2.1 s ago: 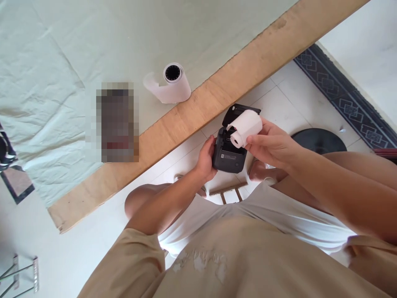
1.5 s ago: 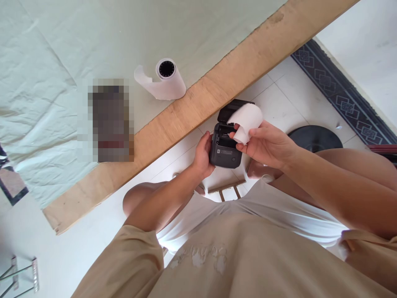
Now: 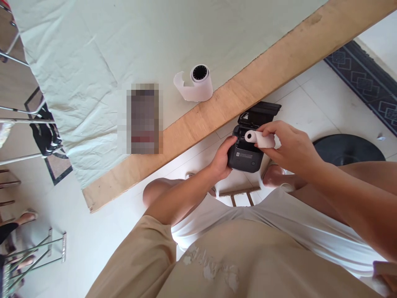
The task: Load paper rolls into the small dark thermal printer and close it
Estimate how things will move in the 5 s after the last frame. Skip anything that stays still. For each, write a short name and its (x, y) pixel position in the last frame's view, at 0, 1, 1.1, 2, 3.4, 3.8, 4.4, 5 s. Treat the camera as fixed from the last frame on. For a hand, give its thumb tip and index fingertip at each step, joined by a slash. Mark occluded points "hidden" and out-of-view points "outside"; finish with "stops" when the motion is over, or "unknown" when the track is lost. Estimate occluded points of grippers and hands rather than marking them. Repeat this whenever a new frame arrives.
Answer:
white paper roll with narrow core: (259, 138) (253, 140) (252, 141) (251, 161) (250, 147) (249, 150) (281, 127) (282, 2)
left hand: (239, 134)/(240, 142) (248, 139)/(241, 141) (245, 138)/(240, 142) (254, 157)/(243, 141) (245, 135)/(243, 139) (249, 136)/(244, 139) (246, 133)/(241, 140) (245, 133)/(243, 140)
right hand: (258, 144)/(260, 138) (258, 144)/(258, 147) (257, 144)/(258, 149) (278, 116)/(272, 115) (276, 124)/(270, 126) (252, 145)/(253, 150) (279, 120)/(268, 121) (275, 17)/(269, 3)

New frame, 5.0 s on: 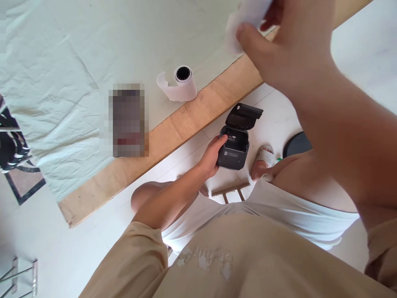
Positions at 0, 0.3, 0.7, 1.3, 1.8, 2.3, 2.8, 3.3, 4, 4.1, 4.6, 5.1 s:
small dark thermal printer: (234, 146) (234, 145) (234, 150) (232, 149) (228, 144) (232, 144) (231, 144) (230, 143) (232, 138) stops
white paper roll with narrow core: (249, 15) (225, 44) stops
white paper roll with wide black core: (184, 84) (184, 84) (174, 86) (256, 131) (242, 134) (238, 133) (232, 138) stops
left hand: (230, 131)/(229, 139) (228, 131)/(229, 138) (229, 132)/(227, 141) (227, 135)/(226, 142) (223, 130)/(226, 138) (228, 129)/(228, 135) (226, 129)/(226, 136) (226, 130)/(224, 136) (231, 134)/(224, 138) (233, 136)/(224, 138) (235, 140)/(226, 138) (234, 141)/(225, 139)
right hand: (245, 27)/(239, 15) (228, 59)/(220, 29) (177, 90)/(173, 78) (245, 133)/(240, 112) (236, 132)/(231, 122) (243, 138)/(234, 130) (236, 141)/(234, 145) (232, 144)/(226, 146) (227, 150)/(233, 157) (226, 150)/(232, 157) (227, 151)/(231, 158) (229, 148)/(228, 154)

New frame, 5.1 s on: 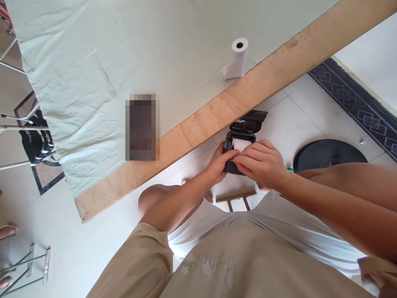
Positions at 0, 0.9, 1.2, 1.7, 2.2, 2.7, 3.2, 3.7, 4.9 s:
small dark thermal printer: (240, 147) (245, 152) (244, 155) (240, 153) (241, 154) (243, 154) (241, 156) (239, 155) (237, 153)
white paper roll with wide black core: (241, 147) (244, 159) (242, 170) (239, 167) (237, 167) (245, 157) (246, 161) (245, 157) (249, 148)
left hand: (243, 150)/(232, 147) (246, 159)/(238, 147) (246, 160)/(238, 146) (239, 144)/(237, 146) unknown
right hand: (237, 157)/(235, 163) (270, 118)/(261, 120) (253, 138)/(251, 136) (239, 152)/(242, 135) (242, 158)/(240, 137) (257, 140)/(253, 139) (250, 152)/(248, 146) (247, 152)/(243, 150) (253, 152)/(248, 136)

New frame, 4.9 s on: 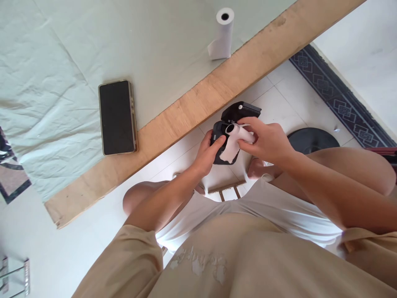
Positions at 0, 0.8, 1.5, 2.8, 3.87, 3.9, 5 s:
small dark thermal printer: (225, 142) (229, 142) (232, 144) (229, 144) (230, 141) (229, 142) (234, 144)
white paper roll with narrow core: (223, 33) (223, 33) (223, 33) (261, 124) (232, 136) (232, 137) (232, 158)
white paper roll with wide black core: (238, 137) (240, 134) (198, 63) (184, 70) stops
left hand: (228, 133)/(222, 133) (229, 131)/(223, 134) (233, 133)/(225, 137) (228, 132)/(224, 136) (229, 131)/(223, 135) (228, 131)/(223, 135) (234, 138)/(229, 135)
right hand: (241, 140)/(236, 126) (237, 142)/(237, 128) (201, 77)/(188, 61) (249, 130)/(246, 111) (234, 136)/(234, 139) (234, 137)/(233, 141) (234, 144)/(234, 125)

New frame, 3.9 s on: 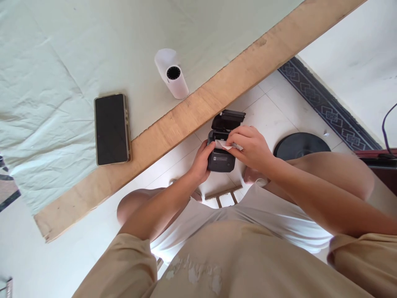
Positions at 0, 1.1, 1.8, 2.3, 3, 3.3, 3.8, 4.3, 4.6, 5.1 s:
small dark thermal printer: (222, 150) (227, 152) (237, 165) (231, 172) (240, 182) (224, 167) (222, 162) (222, 166) stops
white paper roll with narrow core: (225, 145) (226, 166) (238, 189) (231, 190) (239, 181) (225, 169) (230, 165) (224, 113) (218, 57) (211, 75)
left hand: (219, 140)/(216, 143) (226, 147)/(222, 143) (202, 153)/(236, 149) unknown
right hand: (227, 146)/(226, 149) (227, 152)/(226, 133) (248, 175)/(245, 152) (231, 179)/(225, 152) (277, 165)/(272, 157) (232, 161)/(229, 160) (235, 163)/(232, 154) unknown

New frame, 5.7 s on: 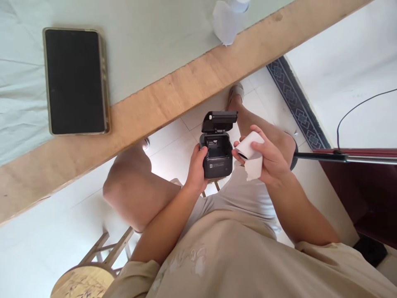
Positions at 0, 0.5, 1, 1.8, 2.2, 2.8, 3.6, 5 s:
small dark thermal printer: (216, 152) (218, 153) (218, 155) (220, 148) (226, 150) (223, 151) (224, 154) (220, 152)
white paper roll with wide black core: (250, 149) (250, 148) (223, 143) (222, 150) (228, 158) (224, 165) (225, 154) (202, 60)
left hand: (209, 143)/(210, 145) (211, 143)/(209, 146) (216, 145)/(211, 145) (225, 152)/(212, 144) (232, 161)/(217, 142) (226, 149)/(216, 142) (215, 139)/(217, 146) (219, 139)/(212, 145)
right hand: (250, 141)/(252, 130) (247, 144)/(252, 132) (228, 146)/(216, 138) (224, 166)/(222, 166) (256, 125)/(242, 111) (226, 153)/(225, 133) (248, 138)/(247, 137) (202, 77)/(187, 45)

